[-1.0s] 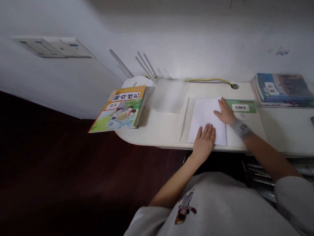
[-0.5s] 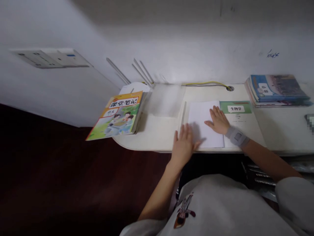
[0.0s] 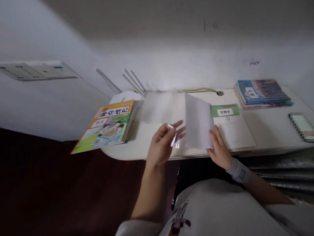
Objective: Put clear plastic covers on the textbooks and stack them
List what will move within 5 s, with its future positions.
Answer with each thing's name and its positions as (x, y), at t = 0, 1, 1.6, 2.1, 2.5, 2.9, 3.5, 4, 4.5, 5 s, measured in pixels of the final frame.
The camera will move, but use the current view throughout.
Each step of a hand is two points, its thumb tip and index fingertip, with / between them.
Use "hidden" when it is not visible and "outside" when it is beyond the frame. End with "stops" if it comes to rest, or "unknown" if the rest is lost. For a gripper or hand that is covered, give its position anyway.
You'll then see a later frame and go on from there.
clear plastic book cover: (189, 131) (215, 130) (214, 126) (215, 126) (214, 126) (213, 125) (212, 126) (210, 124) (211, 126) (214, 128)
left hand: (176, 129)/(176, 133) (195, 122)/(191, 127) (194, 125)/(190, 121) (194, 123)/(194, 124) (194, 123)/(194, 123) (194, 123)/(194, 123) (193, 123)/(190, 119) (244, 137)/(245, 137) (233, 136)/(238, 132) (191, 115)/(189, 117)
right hand: (209, 146)/(210, 130) (237, 124)/(237, 123) (233, 124)/(231, 124) (245, 105)/(236, 108) (233, 110)/(230, 110) (229, 116)/(222, 113) (235, 118)/(236, 119) (233, 112)/(236, 112) (241, 94)/(238, 96) (235, 114)/(237, 115)

